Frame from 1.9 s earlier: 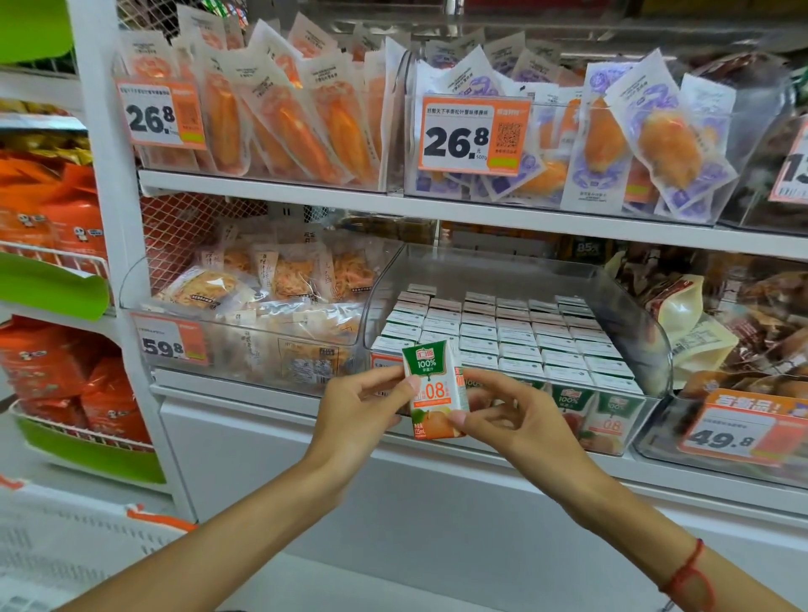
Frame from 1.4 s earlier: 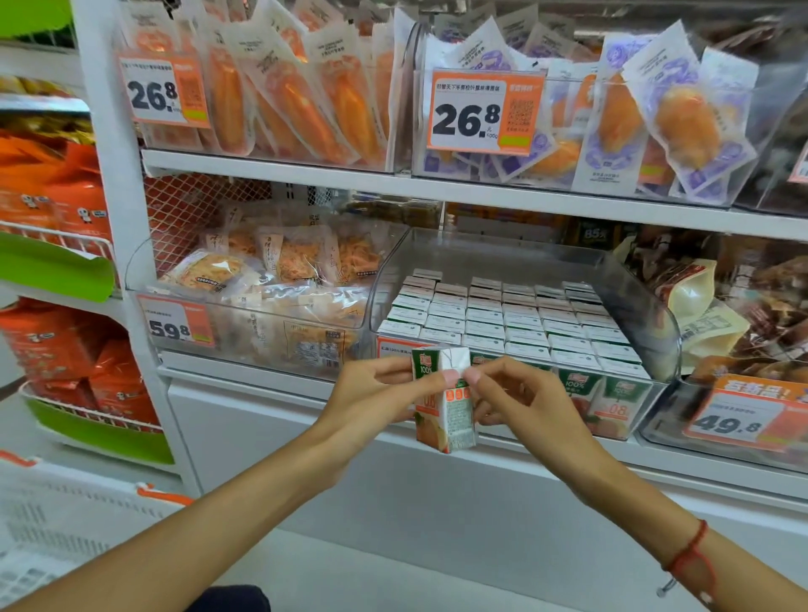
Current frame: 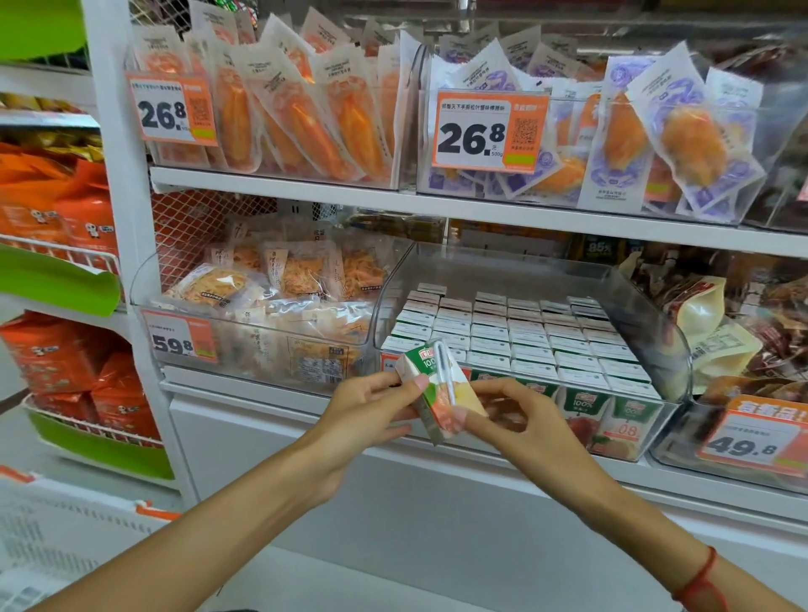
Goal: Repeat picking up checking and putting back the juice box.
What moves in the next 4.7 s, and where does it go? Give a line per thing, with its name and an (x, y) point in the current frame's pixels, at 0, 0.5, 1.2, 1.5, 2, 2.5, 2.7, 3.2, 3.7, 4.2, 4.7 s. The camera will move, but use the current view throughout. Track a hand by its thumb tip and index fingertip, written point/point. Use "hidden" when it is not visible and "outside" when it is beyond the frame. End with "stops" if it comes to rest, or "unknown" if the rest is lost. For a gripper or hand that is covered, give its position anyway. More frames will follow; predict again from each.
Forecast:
green and orange pear juice box: (441, 391) (449, 393) (460, 397) (454, 386) (443, 380) (443, 400) (456, 397) (457, 371) (460, 370) (451, 288) (462, 276)
left hand: (427, 378)/(433, 370) (429, 379)/(436, 373) (471, 428)/(463, 359) (473, 427)/(457, 360) (449, 380)/(429, 337) (432, 370)/(436, 379) (431, 379)/(437, 391) (441, 366)/(421, 330) (417, 341)/(446, 363) (443, 292)/(434, 274) (463, 280)/(450, 259)
right hand: (449, 415)/(457, 391) (459, 414)/(465, 389) (483, 380)/(467, 385) (491, 387)/(467, 365) (450, 431)/(452, 349) (472, 400)/(461, 392) (481, 375)/(469, 397) (478, 386)/(473, 362) (485, 406)/(478, 364) (537, 355)/(535, 346) (554, 357)/(533, 351)

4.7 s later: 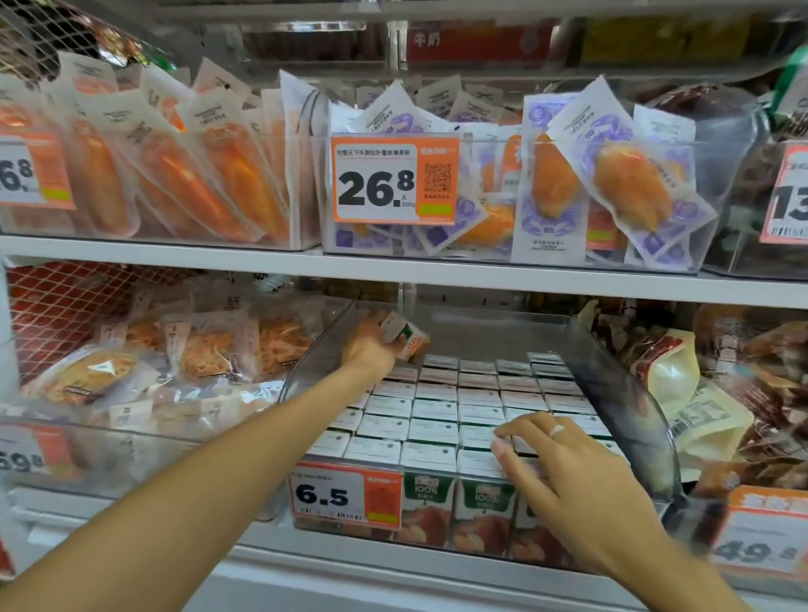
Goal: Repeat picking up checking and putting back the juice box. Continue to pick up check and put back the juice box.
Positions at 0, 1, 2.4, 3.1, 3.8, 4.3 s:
green and orange pear juice box: (404, 337) (407, 363) hidden hidden hidden hidden
green and red apple juice box: (427, 495) (427, 495) (398, 514) (396, 468) outside (352, 600)
left hand: (405, 342)/(391, 318) (392, 355)/(414, 352) (306, 449)/(278, 400) (306, 451)/(278, 398) (394, 485)/(424, 492) (364, 538)/(376, 507)
right hand: (504, 450)/(484, 432) (502, 447)/(489, 438) (417, 470)/(423, 444) (420, 422)/(419, 390) (437, 445)/(421, 444) (398, 515)/(370, 526)

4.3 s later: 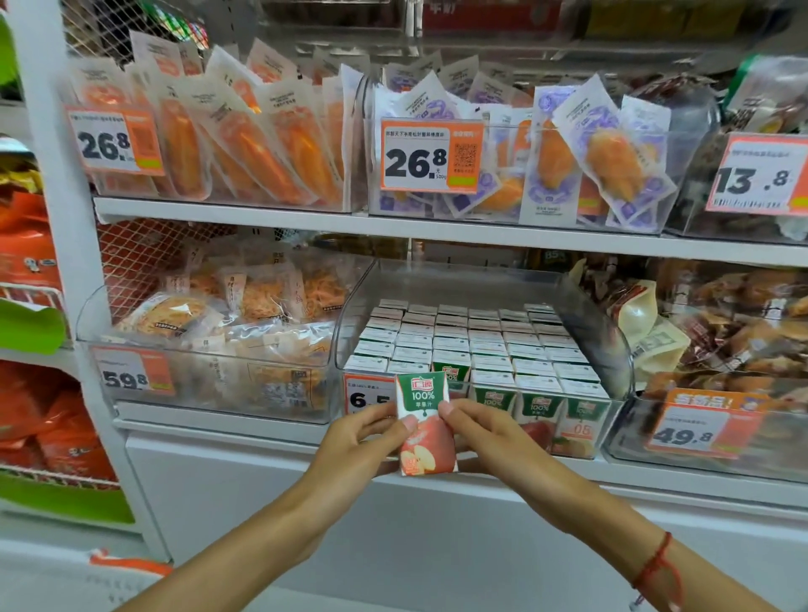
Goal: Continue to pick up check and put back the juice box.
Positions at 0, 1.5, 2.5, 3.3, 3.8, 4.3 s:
green and red apple juice box: (425, 424) (406, 407) (405, 415) (414, 415) (387, 411) (397, 438)
left hand: (414, 415)/(420, 399) (392, 391)/(410, 390) (392, 401)/(399, 400) (423, 443)/(422, 370) (383, 388)/(376, 363) (394, 407)/(397, 434)
right hand: (437, 402)/(415, 412) (407, 435)/(404, 414) (410, 429)/(414, 414) (436, 396)/(426, 401) (406, 447)/(394, 379) (415, 418)/(410, 417)

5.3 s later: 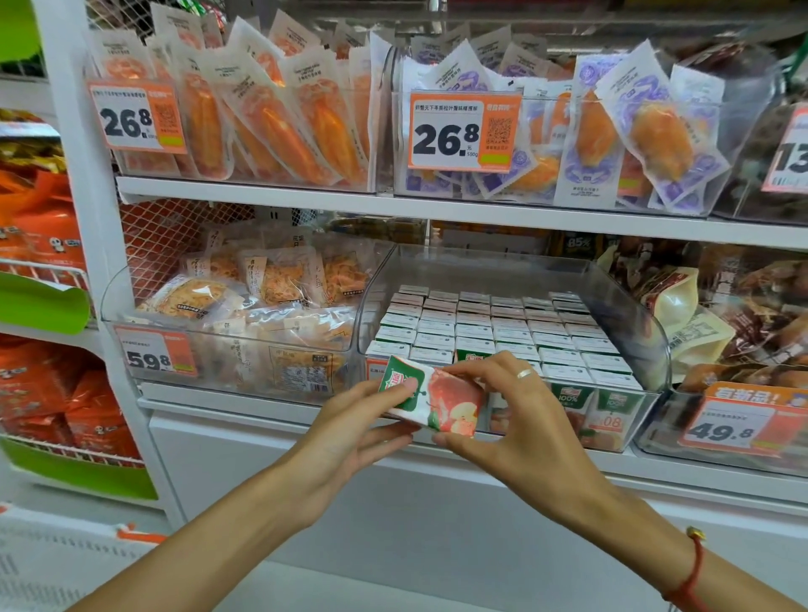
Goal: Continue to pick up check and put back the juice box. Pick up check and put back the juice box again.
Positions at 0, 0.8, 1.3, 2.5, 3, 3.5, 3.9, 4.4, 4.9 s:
green and red apple juice box: (432, 397) (480, 324) (480, 355) (477, 384) stops
green and red apple juice box: (475, 351) (475, 351) (475, 351) (475, 351) (476, 347) (479, 331) (470, 309) (445, 426) (429, 440)
left hand: (419, 390)/(421, 381) (470, 327)/(467, 296) (484, 347)/(492, 321) (479, 348)/(483, 338) (481, 357)/(476, 339) (486, 329)/(480, 314) (439, 275)/(441, 277) (424, 368)/(434, 374) (422, 379)/(421, 383)
right hand: (430, 438)/(440, 371) (517, 382)/(515, 355) (518, 389)/(514, 354) (516, 395)/(513, 354) (506, 385)/(512, 344) (503, 396)/(510, 347) (512, 377)/(510, 345) (484, 358)/(447, 380) (440, 404)/(426, 417)

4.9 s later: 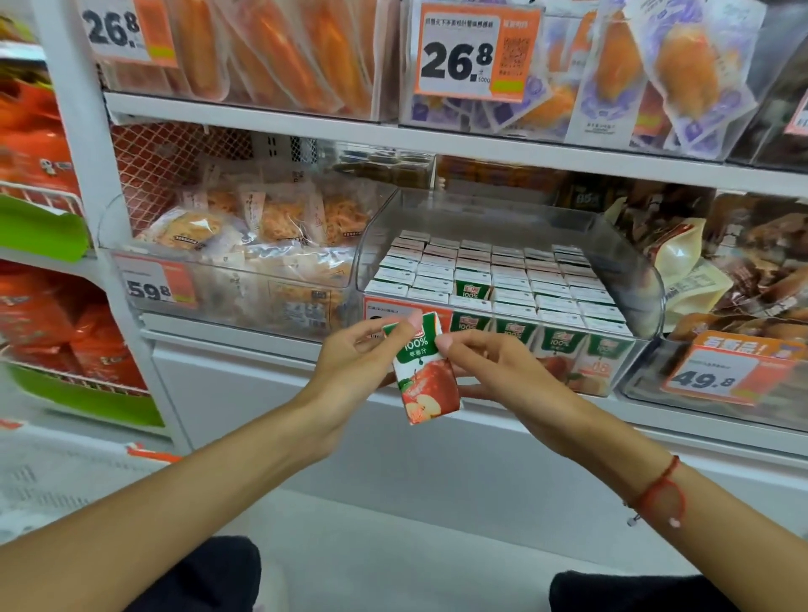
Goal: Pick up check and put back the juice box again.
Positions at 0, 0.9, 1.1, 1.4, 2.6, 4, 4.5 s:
green and red apple juice box: (423, 368) (426, 341) (424, 342) (421, 347) (413, 345) (458, 328) (419, 329)
left hand: (418, 312)/(418, 318) (413, 322)/(424, 318) (414, 320)/(419, 319) (427, 328)/(423, 318) (414, 327)/(415, 325) (451, 344)/(453, 285) (407, 311)/(406, 294)
right hand: (435, 337)/(421, 350) (438, 366)/(435, 352) (425, 367)/(442, 344) (413, 379)/(437, 352) (418, 358)/(430, 344) (473, 332)/(450, 304) (445, 348)/(433, 304)

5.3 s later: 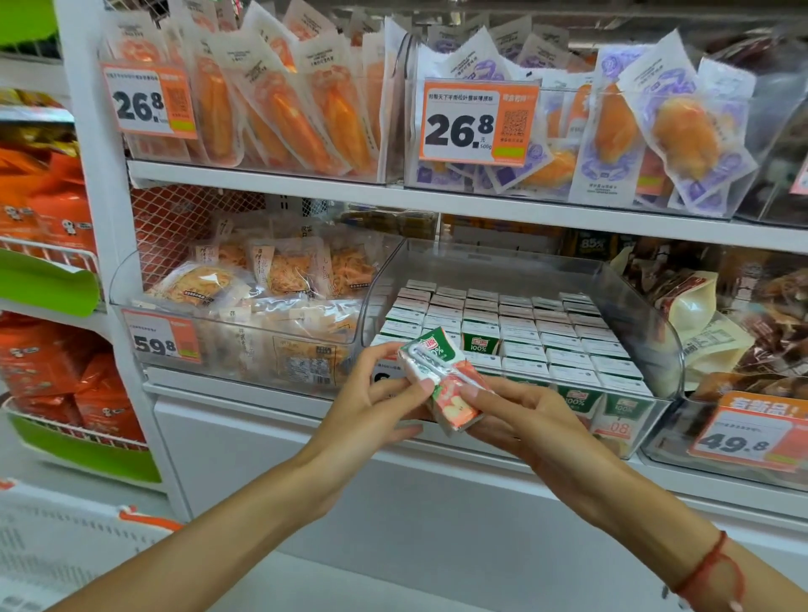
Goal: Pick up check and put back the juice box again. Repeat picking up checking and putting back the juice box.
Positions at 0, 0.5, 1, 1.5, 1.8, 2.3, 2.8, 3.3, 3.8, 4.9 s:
green and red apple juice box: (442, 380) (426, 409) (449, 402) (456, 337) (472, 322) (476, 325) (481, 345) stops
left hand: (431, 382)/(416, 346) (421, 386)/(422, 383) (439, 404)/(437, 361) (445, 350)/(428, 316) (468, 327)/(466, 290) (477, 323)/(482, 306) (481, 345)/(491, 335) (467, 339)/(487, 338) (478, 336)/(478, 323) (479, 335)/(473, 325)
right hand: (456, 393)/(443, 380) (428, 456)/(422, 388) (464, 412)/(450, 378) (508, 378)/(520, 340) (515, 384)/(525, 349) (513, 384)/(525, 350) (513, 383)/(525, 348) stops

